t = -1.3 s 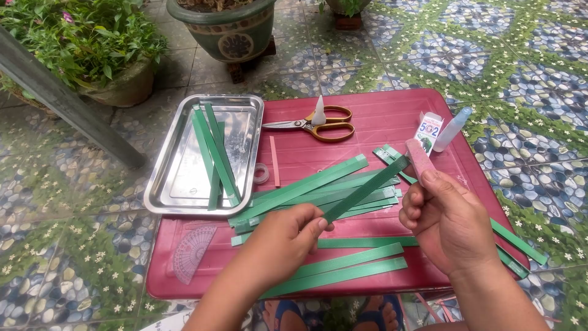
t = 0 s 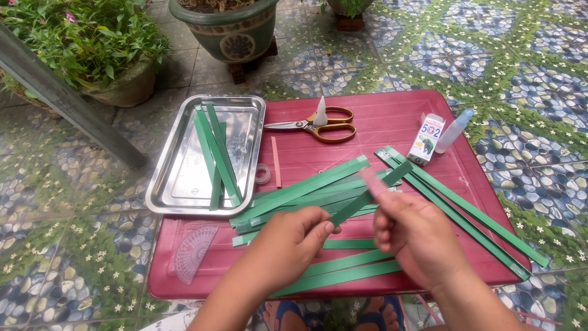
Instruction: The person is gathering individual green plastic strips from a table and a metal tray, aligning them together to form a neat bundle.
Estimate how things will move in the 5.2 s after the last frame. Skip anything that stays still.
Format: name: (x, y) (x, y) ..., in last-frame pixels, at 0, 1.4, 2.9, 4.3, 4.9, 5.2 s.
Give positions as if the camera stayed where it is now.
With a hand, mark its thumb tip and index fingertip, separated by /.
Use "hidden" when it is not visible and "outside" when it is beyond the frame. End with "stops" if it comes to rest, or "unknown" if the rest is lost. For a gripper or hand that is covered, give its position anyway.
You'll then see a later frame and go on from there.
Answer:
pink nail file: (375, 185) (363, 195) (403, 173) (401, 173) (408, 171) (415, 166)
green plastic strip: (342, 215) (342, 215) (315, 199) stops
green plastic strip: (331, 244) (331, 244) (331, 244) (323, 245) (337, 212) (342, 210)
left hand: (333, 225)/(324, 246) (333, 225)/(327, 245) (313, 254)/(306, 236) (297, 258)/(308, 247) (310, 226)/(312, 225) (316, 226)/(322, 222)
right hand: (383, 195)/(366, 172) (366, 203)/(349, 185) (408, 181)/(391, 184) (406, 182)/(390, 184) (415, 180)/(395, 183) (423, 176)/(402, 179)

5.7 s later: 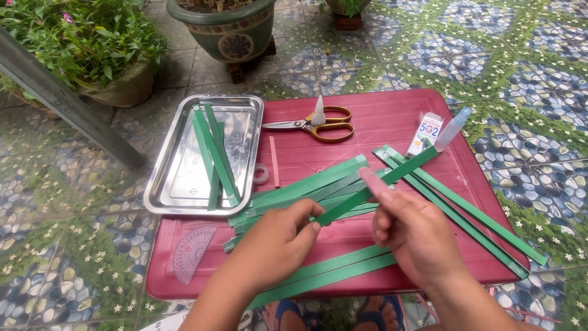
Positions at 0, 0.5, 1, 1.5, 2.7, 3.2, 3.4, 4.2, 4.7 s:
pink nail file: (375, 184) (384, 178) (408, 165) (409, 163) (379, 181) (383, 182) (378, 182) (369, 187) (371, 185)
green plastic strip: (347, 205) (345, 203) (345, 210) (343, 212) (346, 204) (349, 204) (349, 204) (352, 204) (354, 147)
left hand: (317, 225)/(322, 223) (314, 223)/(322, 219) (318, 226)/(324, 226) (318, 229)/(324, 230) (330, 226)/(332, 202) (330, 226)/(331, 206) (329, 226)/(331, 206) (329, 224)/(330, 207) (304, 196)/(315, 186)
right hand: (385, 192)/(367, 172) (395, 188)/(377, 194) (414, 178)/(410, 188) (416, 177)/(412, 188) (385, 193)/(371, 173) (388, 190)/(374, 169) (384, 190)/(368, 175) (374, 196)/(361, 171) (383, 194)/(363, 200)

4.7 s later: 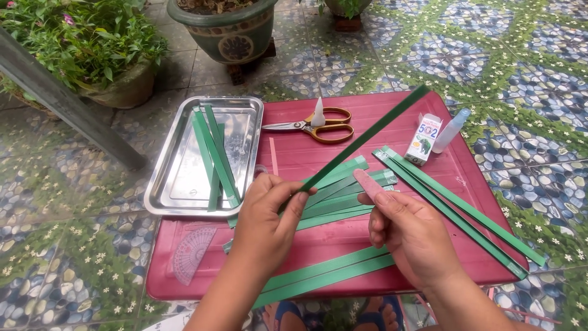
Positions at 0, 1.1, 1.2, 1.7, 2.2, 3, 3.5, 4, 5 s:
pink nail file: (369, 186) (364, 189) (360, 193) (359, 195) (408, 166) (346, 202) (351, 197) (355, 197) (403, 169)
green plastic strip: (352, 148) (294, 232) (295, 230) (324, 224) (342, 217) (343, 213) (326, 224) (353, 208) (366, 197)
left hand: (302, 196)/(313, 186) (314, 217)/(315, 181) (314, 211)/(309, 176) (331, 231)/(331, 224) (327, 229)/(329, 242) (331, 229)/(323, 245) (331, 230)/(317, 250) (327, 227)/(318, 248) (329, 224)/(317, 252)
right hand: (381, 195)/(361, 200) (375, 196)/(354, 201) (368, 201)/(348, 192) (370, 199)/(349, 184) (417, 178)/(399, 157) (353, 210)/(334, 205) (357, 207)/(356, 230) (361, 202)/(359, 220) (407, 179)/(384, 164)

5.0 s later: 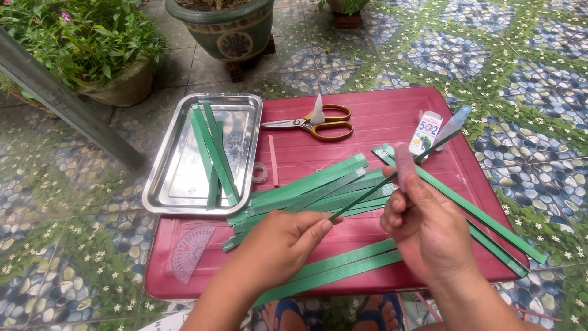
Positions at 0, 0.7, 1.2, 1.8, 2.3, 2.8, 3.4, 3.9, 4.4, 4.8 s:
pink nail file: (405, 166) (350, 195) (352, 195) (373, 182) (421, 161) (421, 162) (465, 154) (452, 158) (444, 159) (442, 160)
green plastic strip: (367, 195) (366, 194) (366, 195) (367, 195) (365, 198) (364, 202) (309, 204) (317, 208) stops
green plastic strip: (320, 266) (320, 266) (320, 266) (320, 266) (320, 266) (320, 266) (320, 266) (320, 266) (320, 266) (314, 254)
green plastic strip: (323, 277) (323, 277) (323, 277) (323, 277) (323, 277) (323, 277) (323, 277) (323, 277) (323, 277) (319, 262)
left hand: (331, 222)/(318, 251) (328, 223)/(340, 236) (328, 224)/(336, 236) (330, 226)/(340, 237) (330, 226)/(340, 237) (328, 228)/(338, 240) (279, 219)/(278, 213) (308, 259)/(301, 244) (312, 286)/(310, 251) (313, 273)/(313, 248)
right hand: (409, 176)/(386, 161) (358, 202)/(338, 186) (359, 203)/(339, 186) (382, 188)/(363, 168) (427, 172)/(412, 147) (430, 171)/(414, 149) (471, 166)/(468, 177) (458, 169)/(451, 168) (451, 171)/(451, 181) (448, 172)/(449, 181)

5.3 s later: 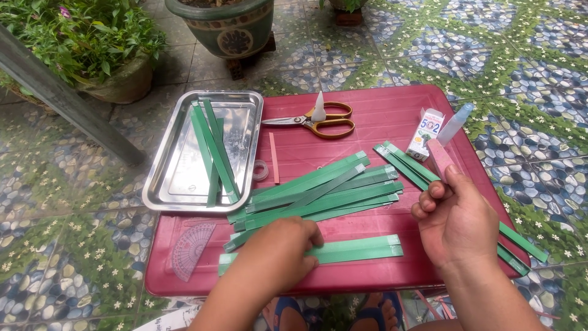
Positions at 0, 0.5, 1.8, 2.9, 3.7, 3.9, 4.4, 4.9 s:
pink nail file: (441, 159) (440, 160) (393, 174) (385, 175) (343, 205) (381, 180) (379, 183) (353, 197)
green plastic strip: (312, 248) (313, 249) (328, 221) (353, 207) (358, 206) (355, 205) (358, 204) (365, 200)
left hand: (308, 263)/(316, 248) (306, 262)/(319, 251) (326, 225)/(325, 226) (327, 224)/(319, 243) (327, 227)/(322, 235) (328, 225)/(323, 238) (329, 225)/(323, 241) (337, 242)/(331, 217)
right hand: (448, 171)/(448, 179) (448, 171)/(435, 158) (399, 180)/(396, 195) (394, 186)/(394, 198) (348, 210)/(351, 236) (388, 189)/(373, 173) (387, 190)/(372, 172) (362, 203)/(367, 224)

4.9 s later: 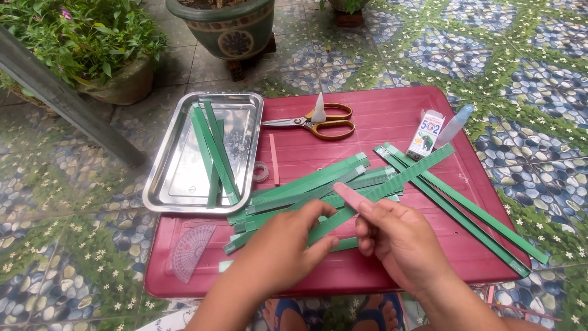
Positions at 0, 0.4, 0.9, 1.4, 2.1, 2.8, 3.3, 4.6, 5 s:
pink nail file: (353, 198) (367, 186) (405, 166) (362, 189) (358, 192) (377, 179) (361, 194) (330, 247) (327, 245)
green plastic strip: (365, 200) (367, 199) (368, 195) (359, 197) (364, 196) (359, 199) (365, 182) (310, 243) (322, 245)
left hand: (337, 242)/(331, 218) (327, 232)/(332, 207) (329, 226)/(335, 213) (329, 225)/(315, 246) (329, 224)/(311, 246) (330, 224)/(328, 244) (317, 204)/(310, 204) (298, 180)/(311, 179) (309, 186)/(330, 189)
right hand: (362, 203)/(367, 224) (377, 194)/(360, 193) (411, 172)/(390, 169) (365, 203)/(360, 227) (363, 202)/(356, 228) (382, 191)/(377, 210) (364, 206)/(365, 233) (337, 255)/(355, 276) (335, 254)/(335, 269)

